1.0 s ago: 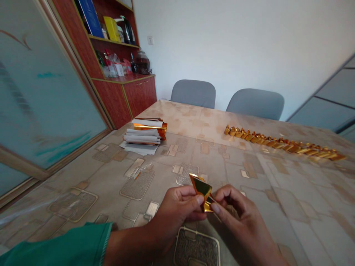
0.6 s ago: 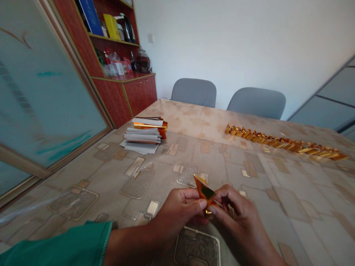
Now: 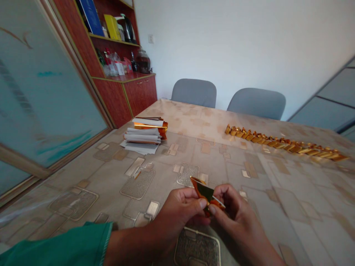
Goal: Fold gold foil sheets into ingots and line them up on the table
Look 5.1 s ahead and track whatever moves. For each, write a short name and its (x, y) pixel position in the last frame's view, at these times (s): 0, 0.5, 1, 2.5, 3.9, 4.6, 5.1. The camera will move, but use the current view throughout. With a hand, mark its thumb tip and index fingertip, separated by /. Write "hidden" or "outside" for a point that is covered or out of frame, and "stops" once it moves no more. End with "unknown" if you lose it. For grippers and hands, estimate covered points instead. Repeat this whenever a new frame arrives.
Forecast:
folded gold foil sheet: (205, 194) (204, 194) (202, 190) (200, 188) (203, 190) (208, 199) (203, 193)
left hand: (214, 200)/(212, 202) (213, 200)/(212, 201) (210, 196)/(210, 193) (208, 191)/(208, 188) (211, 194)/(210, 193) (215, 205)/(216, 205) (212, 198)/(210, 194)
right hand: (208, 204)/(214, 202) (214, 201)/(213, 207) (217, 199)/(216, 203) (218, 202)/(215, 208) (215, 202)/(212, 209) (207, 210)/(215, 215) (210, 207)/(215, 204)

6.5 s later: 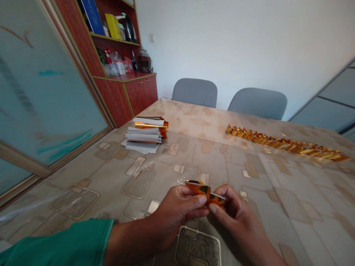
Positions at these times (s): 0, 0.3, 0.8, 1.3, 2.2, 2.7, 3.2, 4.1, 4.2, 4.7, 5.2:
folded gold foil sheet: (205, 193) (204, 193) (205, 195) (207, 197) (215, 199) (207, 195) (208, 200) (210, 199) stops
left hand: (212, 199)/(211, 196) (213, 198)/(210, 197) (217, 203)/(214, 202) (216, 204)/(211, 195) (212, 214)/(221, 221) (205, 187)/(197, 185) (208, 194)/(198, 193) (212, 196)/(201, 196) (213, 195)/(202, 196) (215, 200)/(207, 200) (215, 202)/(206, 203)
right hand: (210, 202)/(214, 204) (213, 205)/(213, 210) (212, 205)/(213, 214) (210, 202)/(216, 215) (216, 198)/(217, 213) (217, 203)/(210, 187) (216, 211)/(209, 201) (217, 212)/(212, 216) (217, 205)/(218, 214) (213, 203)/(218, 214) (210, 206)/(215, 215)

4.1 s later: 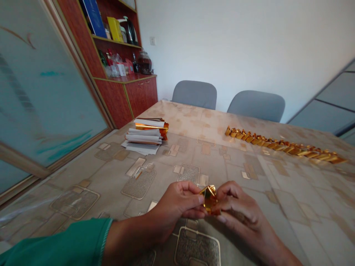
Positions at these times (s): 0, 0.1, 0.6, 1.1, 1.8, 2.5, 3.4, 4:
left hand: (212, 196)/(201, 197) (213, 196)/(202, 197) (215, 201)/(207, 201) (215, 203)/(206, 204) (216, 205)/(205, 204) (214, 204)/(203, 200) stops
right hand: (217, 213)/(212, 217) (216, 205)/(218, 215) (213, 204)/(217, 214) (209, 207)/(215, 216) (211, 206)/(218, 214) (219, 200)/(214, 200) (212, 206)/(217, 208) (213, 202)/(215, 207)

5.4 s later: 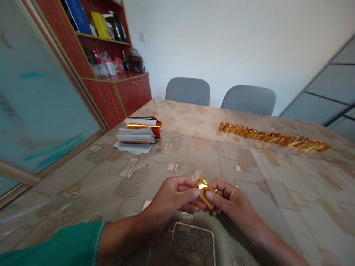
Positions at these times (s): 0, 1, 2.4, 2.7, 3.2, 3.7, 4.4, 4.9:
folded gold foil sheet: (204, 191) (204, 195) (203, 191) (201, 191) (205, 189) (207, 189) (204, 193) (215, 185)
right hand: (205, 193)/(206, 199) (202, 196)/(208, 206) (206, 193)/(210, 203) (207, 195)/(207, 204) (206, 192)/(207, 198) (206, 194)/(214, 203) (207, 193)/(204, 199) (213, 188)/(212, 192)

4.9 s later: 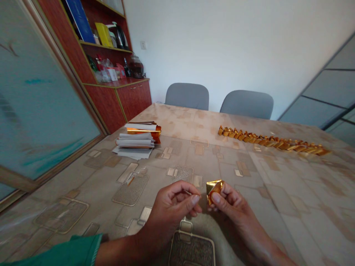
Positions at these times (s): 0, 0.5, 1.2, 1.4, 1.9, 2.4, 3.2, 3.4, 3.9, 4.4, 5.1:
folded gold foil sheet: (214, 191) (209, 193) (209, 196) (209, 197) (207, 198) (206, 204) (210, 201) (210, 201) (209, 203) (208, 203) (205, 201)
left hand: (203, 194)/(198, 199) (205, 195)/(198, 197) (207, 197)/(198, 198) (208, 196)/(199, 200) (207, 198)/(195, 201) (206, 205)/(198, 207) (203, 198)/(202, 202) (207, 207)/(204, 209) (204, 202)/(202, 206) (204, 200)/(200, 205) (202, 197)/(196, 204)
right hand: (213, 194)/(212, 198) (205, 199)/(204, 203) (203, 200)/(206, 208) (203, 200)/(207, 210) (200, 203)/(199, 207) (206, 200)/(206, 203) (215, 189)/(215, 200) (213, 192)/(213, 202) (212, 196)/(211, 204) (210, 198)/(209, 203) (209, 198)/(208, 202)

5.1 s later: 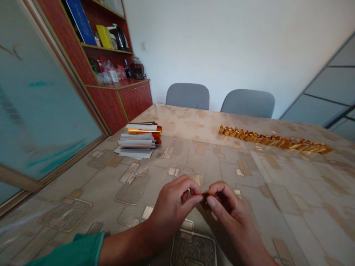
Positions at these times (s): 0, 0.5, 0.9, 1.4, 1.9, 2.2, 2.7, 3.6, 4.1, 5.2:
folded gold foil sheet: (206, 200) (212, 208) (209, 218) (209, 219) (210, 214) (210, 217) (207, 214) (206, 212) stops
left hand: (203, 196)/(198, 203) (207, 199)/(199, 199) (210, 206)/(203, 209) (212, 216)/(205, 216) (208, 205)/(205, 214) (204, 207)/(195, 213) (202, 206)/(199, 208) (208, 210)/(199, 205) (208, 206)/(198, 205) (212, 209)/(198, 206)
right hand: (210, 197)/(209, 201) (211, 198)/(204, 209) (213, 205)/(211, 220) (217, 210)/(204, 215) (216, 201)/(218, 222) (213, 202)/(213, 221) (212, 199)/(222, 224) (212, 201)/(205, 213) (210, 199)/(210, 218) (211, 201)/(224, 230)

